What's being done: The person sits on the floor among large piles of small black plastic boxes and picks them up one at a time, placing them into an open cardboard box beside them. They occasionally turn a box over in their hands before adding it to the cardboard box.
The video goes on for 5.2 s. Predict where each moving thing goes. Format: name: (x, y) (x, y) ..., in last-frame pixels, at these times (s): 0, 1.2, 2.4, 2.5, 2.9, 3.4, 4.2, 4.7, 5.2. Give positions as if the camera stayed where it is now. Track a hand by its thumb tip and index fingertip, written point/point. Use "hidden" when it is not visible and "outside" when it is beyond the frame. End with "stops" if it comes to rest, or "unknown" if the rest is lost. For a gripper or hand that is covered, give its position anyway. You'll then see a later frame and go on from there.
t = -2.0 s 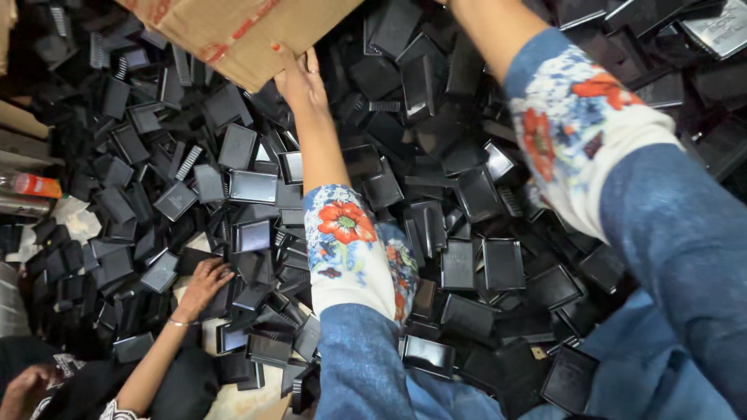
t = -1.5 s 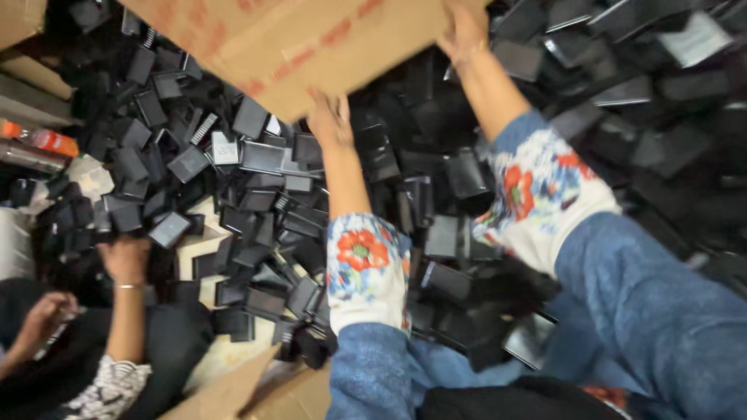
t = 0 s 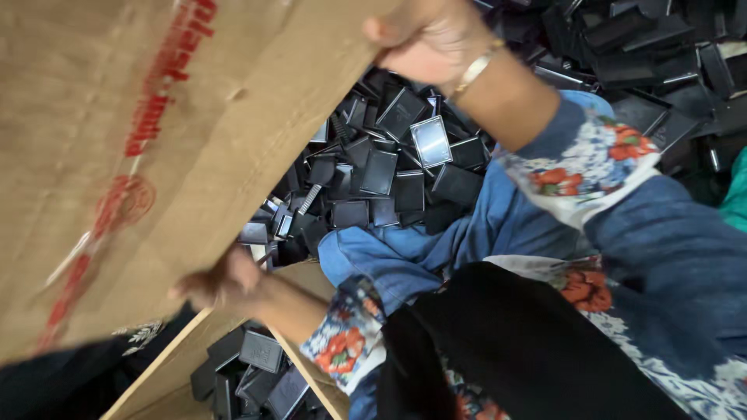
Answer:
cardboard box with red print: (152, 152) hidden (255, 173) stops
black ribbed plastic case: hidden hidden hidden hidden (448, 103) (429, 142) (439, 158) (418, 190) (444, 210)
black plastic case lid: hidden hidden hidden hidden (330, 153) (350, 167) (383, 192) (422, 194) hidden
right hand: (384, 29)/outside (479, 153)/(472, 134) (415, 65)/(398, 30) (399, 63)/(378, 11) (444, 128)/(448, 74) (438, 166)/(432, 113) (441, 177)/(449, 118) (435, 187)/(434, 154) (453, 179)/(448, 180)

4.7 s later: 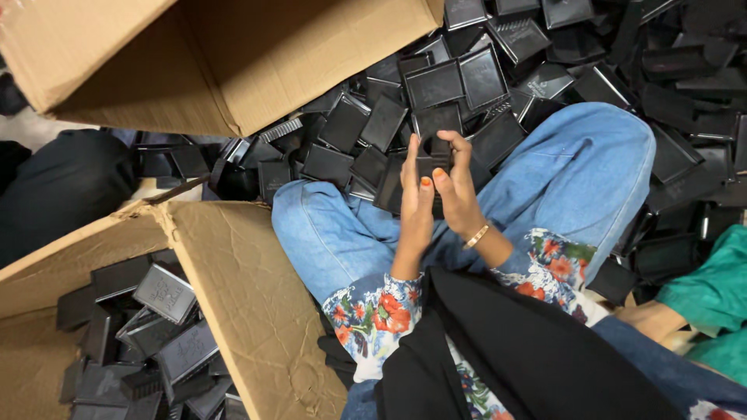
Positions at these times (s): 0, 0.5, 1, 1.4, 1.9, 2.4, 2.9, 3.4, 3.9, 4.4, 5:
black ribbed plastic case: (439, 169) (461, 207) (446, 202) (423, 195) (353, 124) (277, 47) stops
black ribbed plastic case: hidden hidden hidden hidden hidden (437, 93) (406, 160) (427, 178) (452, 210) (448, 160) (444, 183)
black plastic case lid: hidden hidden hidden hidden hidden (367, 175) (390, 170) (409, 168) (441, 206) (406, 185) (425, 179)
left hand: (422, 179)/(412, 139) (453, 201)/(457, 177) (457, 230)/(432, 177) (432, 219)/(399, 175) (407, 195)/(384, 172) (382, 192)/(361, 169) (396, 181)/(383, 166) (411, 175)/(421, 169) (437, 189)/(455, 196) (394, 187)/(399, 178) (425, 178)/(424, 162)
right hand: (438, 172)/(446, 133) (462, 169)/(452, 168) (458, 159)/(435, 169) (435, 174)/(424, 175) (409, 69)/(411, 47) (447, 106)/(454, 89) (408, 180)/(412, 139) (429, 175)/(423, 139) (440, 155)/(436, 172) (443, 152)/(429, 129) (438, 164)/(426, 145)

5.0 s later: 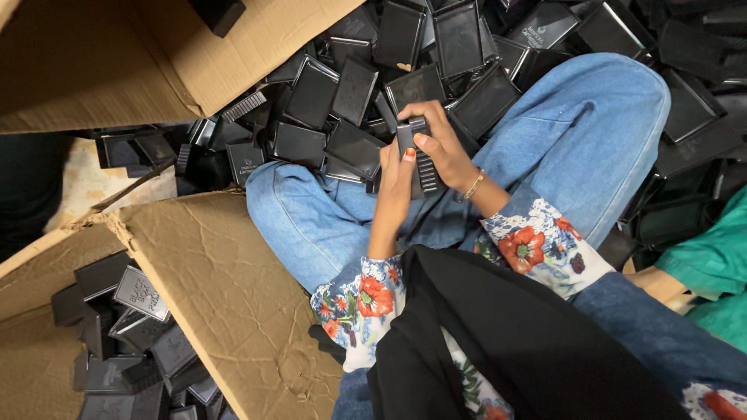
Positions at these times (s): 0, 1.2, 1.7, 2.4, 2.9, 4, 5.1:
black ribbed plastic case: (426, 157) (436, 155) (307, 4) hidden hidden hidden hidden
black ribbed plastic case: (354, 90) (354, 90) (354, 90) (369, 132) (413, 105) (396, 161) hidden
black plastic case lid: (355, 148) (355, 148) (361, 146) (356, 151) (400, 148) (382, 166) hidden
left hand: (406, 152)/(407, 132) (433, 185)/(411, 142) (366, 155)/(323, 135) (354, 151)/(343, 130) (387, 148)/(373, 119) (408, 173)/(379, 131) (417, 124)/(412, 59)
right hand: (417, 138)/(405, 115) (440, 102)/(429, 127) (370, 50)/(358, 15) (354, 160)/(351, 95) (390, 94)/(385, 58) (391, 97)/(375, 118) (447, 62)/(465, 20)

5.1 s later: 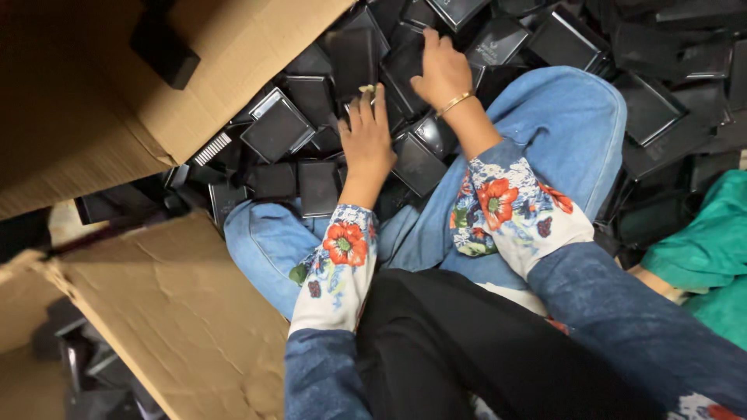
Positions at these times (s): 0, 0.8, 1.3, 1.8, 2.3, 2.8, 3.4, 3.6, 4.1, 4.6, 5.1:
black ribbed plastic case: (409, 72) (369, 131) (360, 135) (381, 143) (373, 147) (368, 151) (403, 164) (396, 146) (406, 156) (343, 142) (384, 159)
black plastic case lid: (354, 61) (351, 133) (348, 128) (361, 136) (356, 132) (346, 135) (392, 158) (386, 145) (394, 156) (332, 145) (368, 170)
left hand: (389, 145)/(374, 84) (351, 137)/(340, 113) (351, 136)/(338, 116) (358, 138)/(356, 117) (358, 138)/(357, 115) (349, 139)/(341, 112) (404, 175)/(378, 127) (404, 186)/(373, 129) (409, 195)/(365, 145) (369, 170)/(312, 138) (370, 171)/(347, 133)
right hand: (412, 79)/(425, 36) (352, 118)/(349, 83) (354, 126)/(346, 101) (365, 102)/(348, 103) (376, 115)/(358, 102) (369, 120)/(354, 98) (393, 98)/(380, 129) (389, 92)/(374, 126) (399, 94)/(381, 135) (352, 165)/(333, 107) (361, 135)/(342, 117)

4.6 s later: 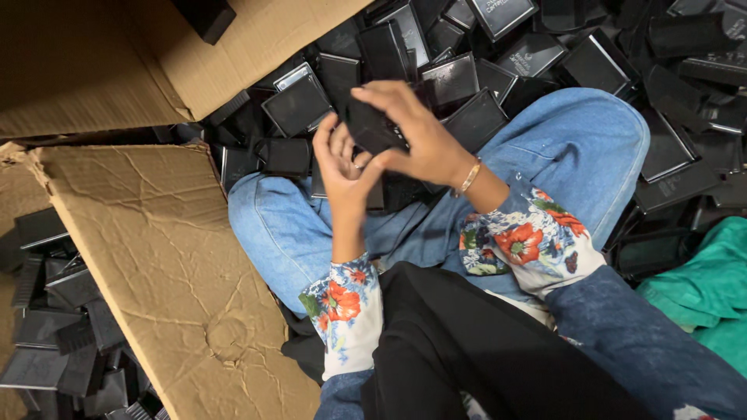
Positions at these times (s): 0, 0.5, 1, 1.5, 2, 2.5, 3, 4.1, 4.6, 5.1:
black ribbed plastic case: (376, 126) (411, 150) (405, 152) (345, 136) (377, 150) (424, 171) hidden (161, 42) stops
black plastic case lid: (356, 131) (386, 162) (390, 158) hidden hidden hidden hidden hidden hidden hidden
black ribbed plastic case: hidden hidden hidden hidden hidden hidden hidden (389, 111) (396, 127) (432, 161)
left hand: (388, 162)/(337, 121) (389, 163)/(372, 122) (389, 154)/(371, 118) (322, 141)/(335, 128) (370, 154)/(373, 138) (414, 175)/(414, 150) outside (383, 137)/(363, 97) (382, 131)/(363, 91) (428, 154)/(418, 122)
right hand: (378, 151)/(369, 90) (389, 125)/(372, 104) (386, 130)/(374, 106) (363, 176)/(348, 112) (395, 166)/(359, 112) (414, 121)/(406, 150) (448, 37)/(450, 28) (383, 145)/(386, 68) (388, 121)/(381, 79) (432, 100)/(411, 120)

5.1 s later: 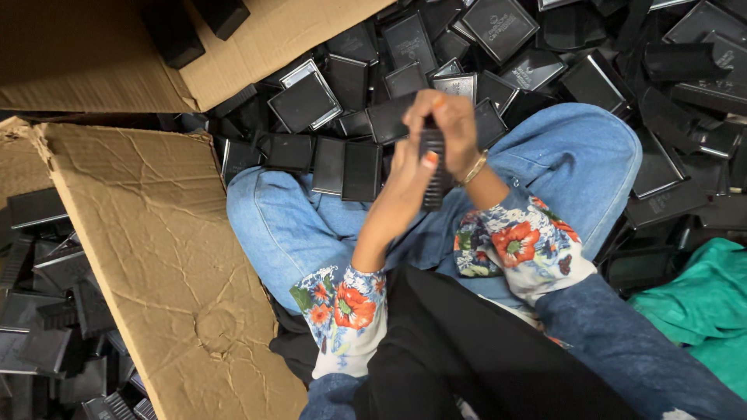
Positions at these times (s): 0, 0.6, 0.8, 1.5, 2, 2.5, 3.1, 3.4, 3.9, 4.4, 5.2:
black ribbed plastic case: (432, 166) (426, 159) (437, 152) hidden hidden hidden hidden hidden hidden hidden hidden
black ribbed plastic case: hidden hidden hidden hidden hidden (409, 76) (395, 126) (401, 127) (398, 137) (416, 164) (378, 119)
black plastic case lid: hidden (347, 83) (347, 83) (347, 83) (349, 80) (331, 123) (373, 133) (377, 129) (384, 124) hidden hidden
left hand: (428, 159)/(419, 128) (416, 179)/(426, 135) (451, 189)/(429, 134) (299, 56)/(279, 30) (368, 98)/(318, 67) (329, 129)/(317, 114) (369, 135)/(364, 109) (379, 131)/(358, 97) (387, 133)/(381, 110) (417, 168)/(406, 138) (328, 100)/(332, 87)
right hand: (437, 105)/(414, 124) (422, 77)/(411, 119) (433, 76)/(429, 111) (425, 74)/(429, 60) (415, 124)/(413, 94) (416, 87)/(422, 61) (396, 102)/(380, 81) (405, 101)/(382, 87) (403, 112)/(388, 98) (406, 103)/(398, 124) (425, 62)/(436, 48)

